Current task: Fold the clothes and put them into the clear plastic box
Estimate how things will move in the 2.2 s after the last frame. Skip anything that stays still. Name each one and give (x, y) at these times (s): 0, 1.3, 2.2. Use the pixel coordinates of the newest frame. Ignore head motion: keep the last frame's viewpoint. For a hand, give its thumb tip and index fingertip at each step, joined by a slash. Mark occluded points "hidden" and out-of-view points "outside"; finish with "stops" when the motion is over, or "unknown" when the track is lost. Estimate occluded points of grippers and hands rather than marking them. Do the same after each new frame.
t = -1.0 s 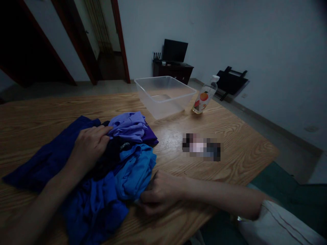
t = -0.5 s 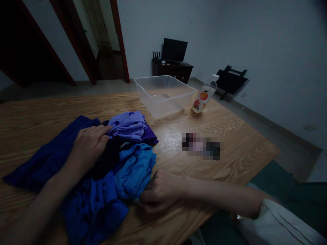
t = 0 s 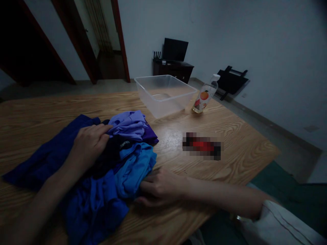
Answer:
dark purple shirt: (150, 135) (133, 129) (146, 181)
pile of blue, black and lavender clothes: (100, 166) (79, 140) (78, 143)
left hand: (107, 134)/(112, 128) (114, 128)/(112, 116) unknown
right hand: (138, 205)/(143, 192) (131, 140)/(131, 130) (174, 184)/(178, 177)

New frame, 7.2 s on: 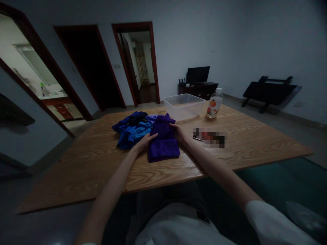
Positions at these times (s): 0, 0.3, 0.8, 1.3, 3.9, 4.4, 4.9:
dark purple shirt: (163, 140) (163, 140) (164, 140) (163, 141) (164, 141) (155, 136) (148, 138)
left hand: (159, 134)/(161, 133) (159, 127)/(163, 129) (158, 127)/(163, 128) (160, 127)/(164, 128) (157, 126)/(162, 125) (143, 119)/(150, 117) (128, 117)/(133, 113)

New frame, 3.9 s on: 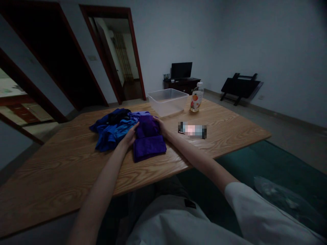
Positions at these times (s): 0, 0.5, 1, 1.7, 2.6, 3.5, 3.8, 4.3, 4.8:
dark purple shirt: (149, 138) (139, 133) (130, 136) (130, 137) (130, 138) (130, 139) (130, 143) (144, 149) (153, 165)
left hand: (140, 123)/(146, 122) (124, 116)/(132, 114) (106, 115)/(111, 110) (110, 117)/(112, 113) (110, 119)/(113, 114) (106, 116)/(111, 114) (104, 117)/(110, 115) (103, 128)/(108, 124) (94, 183)/(89, 172)

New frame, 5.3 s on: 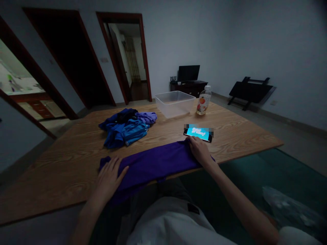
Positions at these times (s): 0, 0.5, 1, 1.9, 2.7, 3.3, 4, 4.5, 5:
dark purple shirt: (153, 165) (145, 167) stops
left hand: (125, 168)/(122, 157) (95, 180)/(101, 171) unknown
right hand: (191, 142)/(186, 140) (179, 156)/(174, 147) stops

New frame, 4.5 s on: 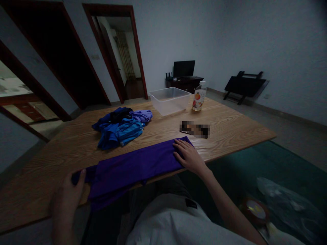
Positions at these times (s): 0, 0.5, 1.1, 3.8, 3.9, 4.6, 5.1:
right hand: (175, 153)/(172, 145) (175, 153)/(172, 145) (171, 156)/(167, 147) (119, 138)/(120, 142) (120, 137)/(121, 139) (122, 136)/(123, 139) (120, 137)/(121, 140)

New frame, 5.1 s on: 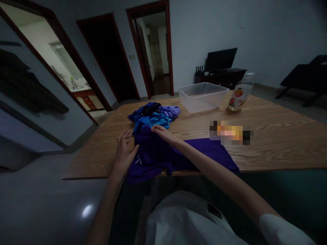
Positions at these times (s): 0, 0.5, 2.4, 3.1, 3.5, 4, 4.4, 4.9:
dark purple shirt: (169, 157) (170, 159) (172, 157) (183, 157) (179, 157) (181, 157) (178, 158) (176, 158)
left hand: (140, 145)/(132, 132) (137, 149)/(138, 147) (177, 131)/(173, 124) (181, 157)/(184, 147) (174, 157)/(177, 148) (177, 161)/(177, 148) (175, 158)/(175, 147) (166, 153)/(169, 147)
right hand: (152, 129)/(152, 132) (143, 144)/(143, 146) (191, 172)/(188, 158) (200, 164)/(193, 155) (196, 161)/(192, 161) (202, 164)/(192, 158) (184, 152)/(182, 142) (183, 154)/(181, 142)

